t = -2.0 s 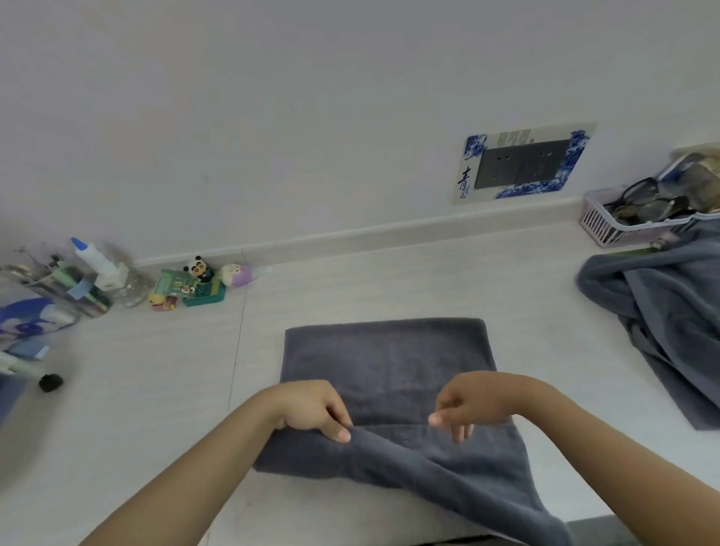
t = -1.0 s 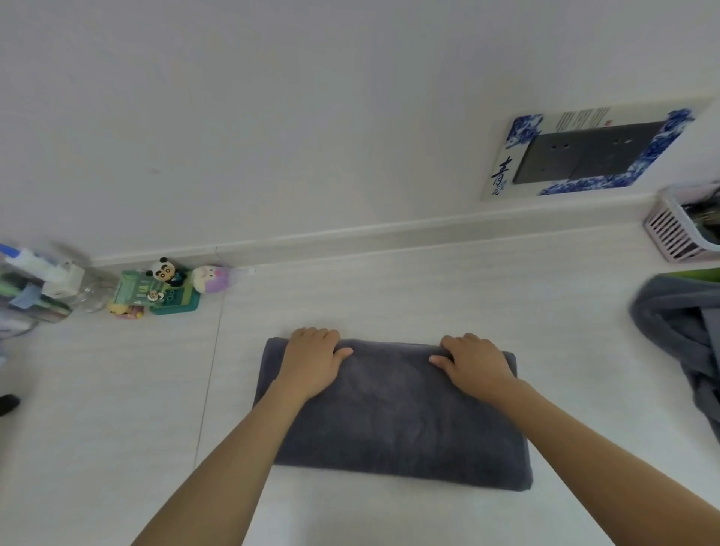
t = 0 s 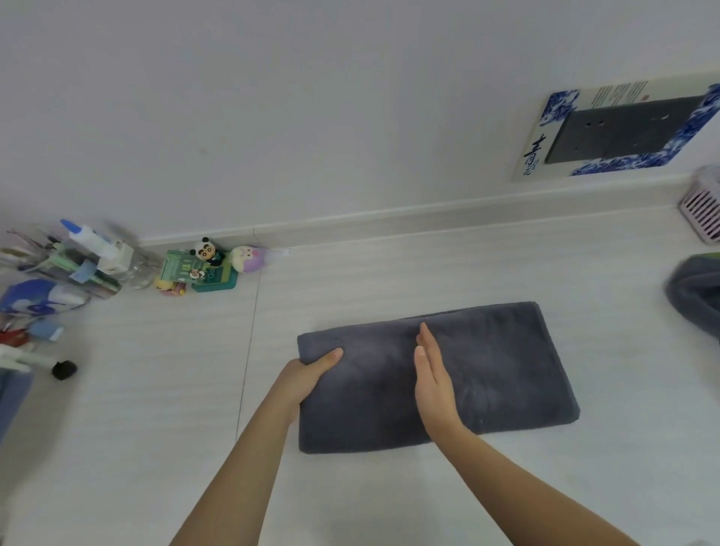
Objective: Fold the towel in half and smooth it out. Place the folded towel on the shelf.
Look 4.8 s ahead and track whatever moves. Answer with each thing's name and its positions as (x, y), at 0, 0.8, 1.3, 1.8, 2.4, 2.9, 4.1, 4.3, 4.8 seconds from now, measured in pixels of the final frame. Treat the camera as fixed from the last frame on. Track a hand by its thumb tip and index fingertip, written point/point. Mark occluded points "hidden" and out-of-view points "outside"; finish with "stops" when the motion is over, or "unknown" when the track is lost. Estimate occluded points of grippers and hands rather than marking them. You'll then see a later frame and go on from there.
gray towel: (433, 378) (514, 372) (524, 353) (523, 360) (516, 358) (414, 388) outside outside outside
left hand: (343, 345)/(333, 360) (499, 287)/(458, 282) (556, 314)/(528, 309) (517, 348)/(500, 307) (504, 346)/(487, 306) (397, 387)/(385, 381) outside outside outside
right hand: (418, 344)/(421, 321) (564, 335)/(524, 338) (571, 327)/(542, 342) (568, 361)/(573, 326) (535, 340)/(546, 309) (432, 363)/(463, 319) outside outside outside

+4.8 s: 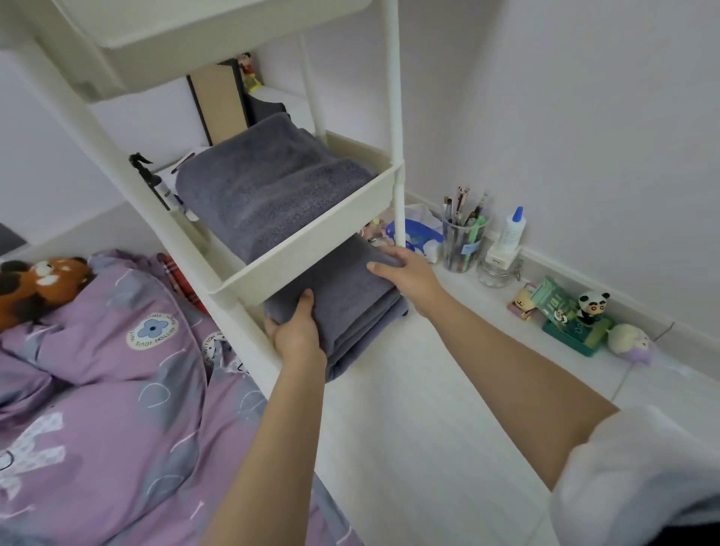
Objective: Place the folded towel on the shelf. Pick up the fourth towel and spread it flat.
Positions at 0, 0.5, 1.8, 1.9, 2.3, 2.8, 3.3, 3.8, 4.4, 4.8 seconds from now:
left hand: (309, 289)/(280, 306) (323, 302)/(296, 324) unknown
right hand: (367, 264)/(375, 249) (378, 276)/(391, 265) unknown

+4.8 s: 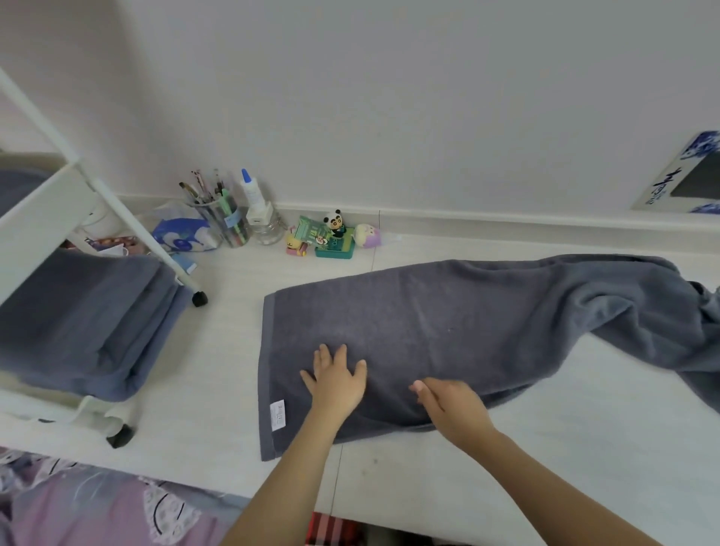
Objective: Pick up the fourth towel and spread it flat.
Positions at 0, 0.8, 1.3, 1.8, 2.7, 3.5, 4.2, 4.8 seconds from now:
gray towel with white label: (523, 321) (499, 351) (512, 344) (514, 354) (531, 341) (578, 355) (560, 358) (553, 366)
left hand: (360, 357)/(340, 341) (358, 392)/(340, 354) (359, 377)/(329, 346) (407, 393)/(387, 353) (605, 394)/(577, 362) (628, 354)/(608, 379) (607, 358)/(574, 322) (631, 361)/(598, 331)
right hand: (415, 372)/(423, 397) (448, 369)/(464, 400) (483, 374)/(486, 358) (511, 414)/(506, 381) (652, 394)/(653, 377) (693, 359)/outside (717, 368)/(671, 355) outside

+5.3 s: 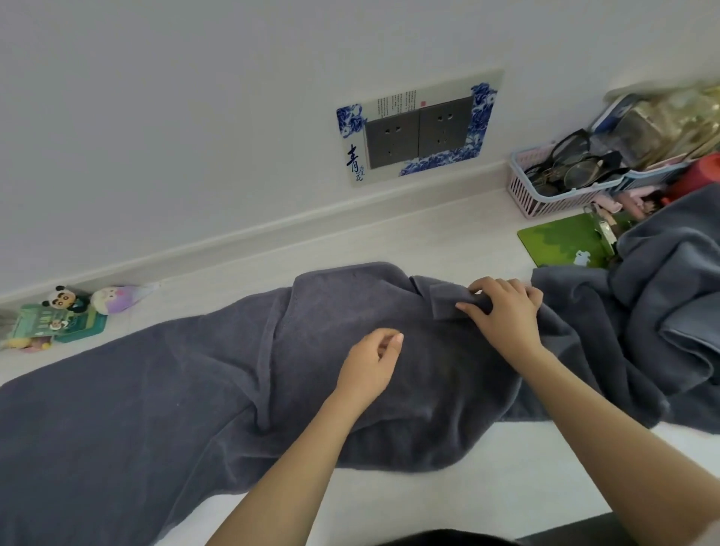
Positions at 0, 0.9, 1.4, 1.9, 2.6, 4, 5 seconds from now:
gray towel with white label: (309, 377) (269, 386) (186, 426) (107, 454) (217, 406) (187, 426) (190, 429)
left hand: (399, 333)/(403, 333) (321, 307)/(326, 308) (197, 336)/(255, 333) outside/(17, 423) (159, 459)/(170, 440) (35, 506)/(46, 522) (96, 499)/(92, 493)
right hand: (462, 301)/(474, 295) (428, 355)/(440, 355) (262, 329)/(257, 350) outside (237, 384)/(255, 373) (226, 425)/(243, 403) (314, 436)/(323, 430)

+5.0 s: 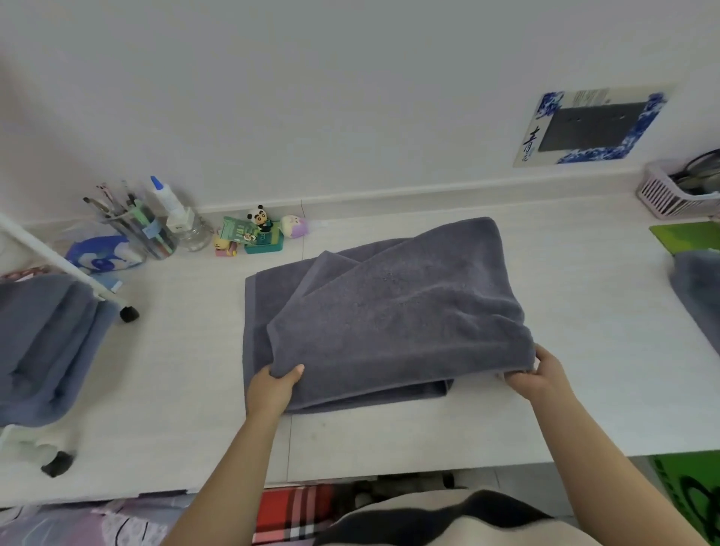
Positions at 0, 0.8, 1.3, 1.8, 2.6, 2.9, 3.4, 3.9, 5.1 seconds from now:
gray towel with white label: (388, 321) (402, 332) (402, 335) (403, 338) (410, 340) (414, 343) (412, 343) (409, 344) (395, 337)
left hand: (303, 363)/(285, 365) (273, 381)/(257, 391) (254, 420)/(255, 419) (255, 417)/(254, 420) (271, 430)/(264, 424) (263, 433)/(259, 430) (320, 419)/(268, 401) (359, 399)/(346, 380) (270, 264)/(273, 274)
right hand: (510, 335)/(513, 335) (560, 350)/(563, 339) (555, 365)/(578, 356) (561, 368)/(576, 357) (564, 374)/(583, 373) (576, 382)/(594, 384) (561, 390)/(569, 393) (514, 389)/(516, 384) (426, 331)/(427, 336)

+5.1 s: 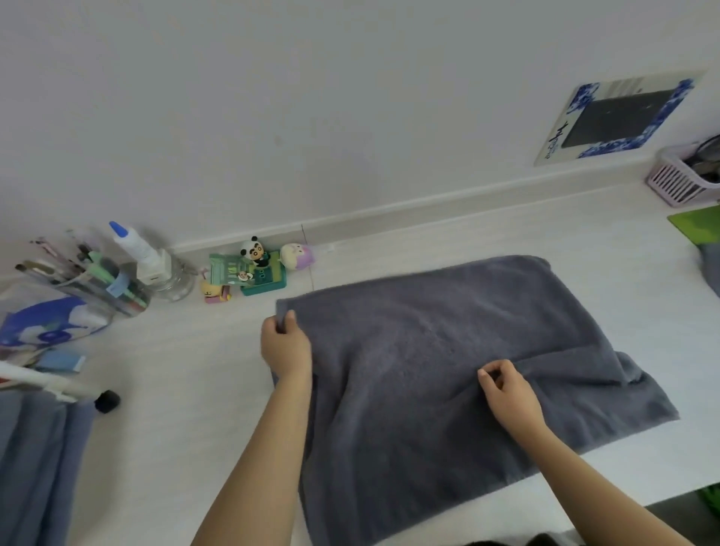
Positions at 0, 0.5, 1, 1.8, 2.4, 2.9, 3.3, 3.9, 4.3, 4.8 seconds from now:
gray towel with white label: (450, 383) (451, 387) (453, 389) (437, 359) (427, 341) (429, 336) (426, 338) (426, 334) (417, 331) (419, 333)
left hand: (286, 314)/(291, 325) (276, 328)/(280, 346) (281, 316)/(284, 331) (273, 307)/(273, 322) (271, 298)/(273, 304) (261, 294)/(264, 300) (263, 293)/(264, 300) (262, 289)/(263, 294) (251, 288)/(247, 290) (269, 308)/(250, 307)
right hand: (480, 370)/(482, 374) (478, 367)/(481, 374) (465, 319)/(466, 322) (423, 271)/(429, 272) (426, 264)/(429, 263) (402, 259)/(410, 261) (403, 272)/(406, 268) (392, 266)/(395, 258) (380, 247)/(382, 248) (377, 280)/(374, 271)

